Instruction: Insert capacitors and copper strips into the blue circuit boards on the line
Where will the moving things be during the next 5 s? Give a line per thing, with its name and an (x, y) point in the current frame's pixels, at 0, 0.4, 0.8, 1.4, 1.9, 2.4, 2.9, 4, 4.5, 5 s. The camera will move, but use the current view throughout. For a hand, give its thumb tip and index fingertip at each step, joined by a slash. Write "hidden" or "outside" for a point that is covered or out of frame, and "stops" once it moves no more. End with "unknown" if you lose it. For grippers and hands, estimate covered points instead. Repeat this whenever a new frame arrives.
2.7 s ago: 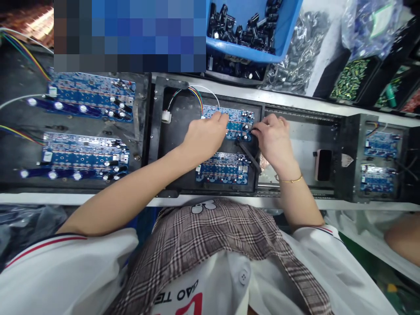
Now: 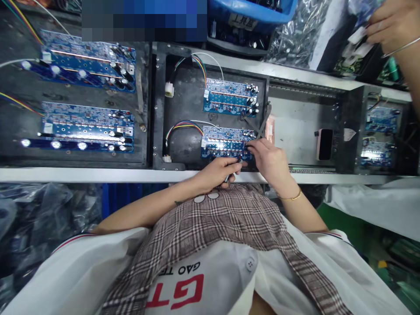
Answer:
left hand: (244, 167)/(242, 173) (248, 165)/(246, 176) (244, 173)/(250, 175) (240, 166)/(246, 167) (246, 164)/(250, 169) (243, 164)/(240, 168) (244, 159)/(248, 148) (206, 2)/outside unknown
right hand: (252, 148)/(247, 145) (254, 156)/(245, 144) (251, 158)/(246, 155) (250, 160)/(245, 155) (258, 159)/(254, 154) (257, 153)/(254, 149) (258, 157)/(250, 154) (267, 155)/(266, 149) (262, 161)/(260, 155) (260, 160)/(259, 158)

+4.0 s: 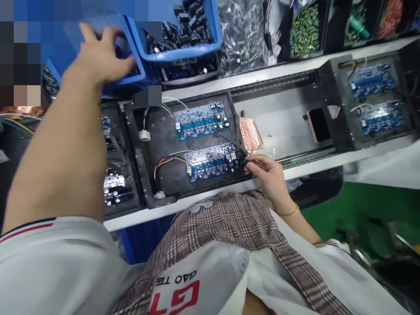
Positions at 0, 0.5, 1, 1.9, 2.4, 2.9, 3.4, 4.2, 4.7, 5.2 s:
handful of blue capacitors: hidden hidden (173, 157) (208, 198) (203, 196) (179, 174) (179, 172) (176, 174) (179, 175) (181, 176)
right hand: (247, 165)/(246, 160) (247, 172)/(242, 167) (245, 171)/(242, 170) (238, 180)/(229, 172) (207, 133)/(204, 130) (205, 133)/(203, 132) (195, 144)/(184, 136) (192, 136)/(191, 135) (179, 141)/(176, 140) (181, 138)/(178, 137)

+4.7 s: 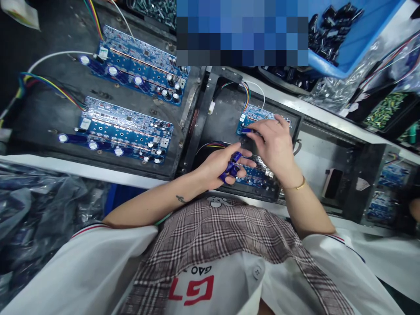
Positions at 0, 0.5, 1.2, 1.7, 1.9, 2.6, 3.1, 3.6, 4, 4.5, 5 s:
handful of blue capacitors: (232, 167) (230, 168) (235, 189) (238, 209) (237, 206) (229, 210) (224, 206) (227, 216) (230, 215) (216, 200) (213, 173)
left hand: (241, 144)/(252, 156) (243, 149)/(253, 150) (245, 163)/(253, 182) (249, 204)/(258, 208) (246, 198)/(256, 207) (238, 208)/(247, 199) (234, 190)/(236, 208) (234, 215)/(241, 211) (237, 220)/(246, 226) (223, 207)/(232, 202) (219, 175)/(223, 167)
right hand: (250, 135)/(245, 131) (248, 133)/(242, 128) (260, 177)/(254, 169) (259, 188)/(254, 181) (259, 188)/(253, 181) (247, 186)/(241, 180) (240, 201)/(238, 187) (243, 191)/(234, 185) (234, 181)/(229, 176) (235, 183)/(227, 177) (237, 188)/(226, 178)

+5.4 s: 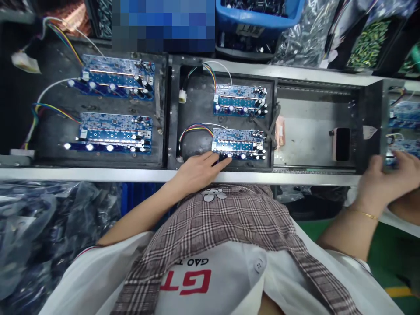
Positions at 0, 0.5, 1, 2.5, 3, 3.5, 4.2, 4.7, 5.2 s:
black tray with two blue circuit boards: (397, 128) hidden hidden (215, 115) stops
handful of blue capacitors: hidden hidden hidden (187, 18) hidden hidden (201, 138) (206, 138) (210, 134)
left hand: (217, 168)/(229, 160) outside (192, 14)/(177, 2) (195, 47)/(198, 12) unknown

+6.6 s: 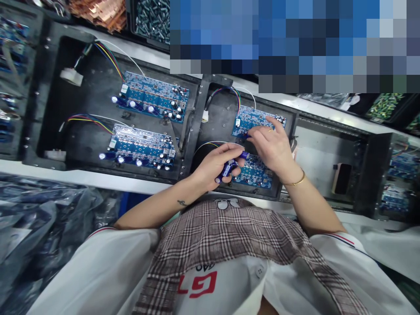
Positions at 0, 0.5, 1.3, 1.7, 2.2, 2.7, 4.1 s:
handful of blue capacitors: (229, 168) (227, 165) (227, 170) (238, 207) (232, 211) (229, 212) hidden
left hand: (243, 150)/(241, 152) (236, 151)/(244, 152) (239, 153)/(240, 155) (254, 185)/(255, 192) (247, 196)/(253, 199) (242, 186)/(239, 208) (330, 26)/outside
right hand: (253, 138)/(245, 138) (242, 132)/(238, 130) (238, 134)/(232, 133) (260, 188)/(256, 179) (259, 187)/(252, 182) (248, 202)/(241, 191) (247, 184)/(241, 177)

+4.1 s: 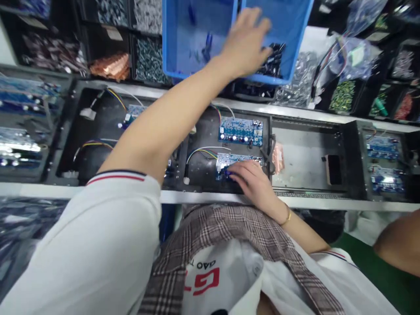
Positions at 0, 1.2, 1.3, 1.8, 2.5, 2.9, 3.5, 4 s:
handful of black capacitors: hidden hidden (255, 86) (212, 154) (247, 156) (249, 156) (248, 156) (249, 159)
right hand: (234, 177)/(228, 171) (223, 179)/(220, 175) (222, 179)/(220, 176) (219, 180)/(218, 179) (265, 140)/(260, 136) (260, 130)/(258, 131) (259, 132)/(255, 132) (262, 141)/(259, 140)

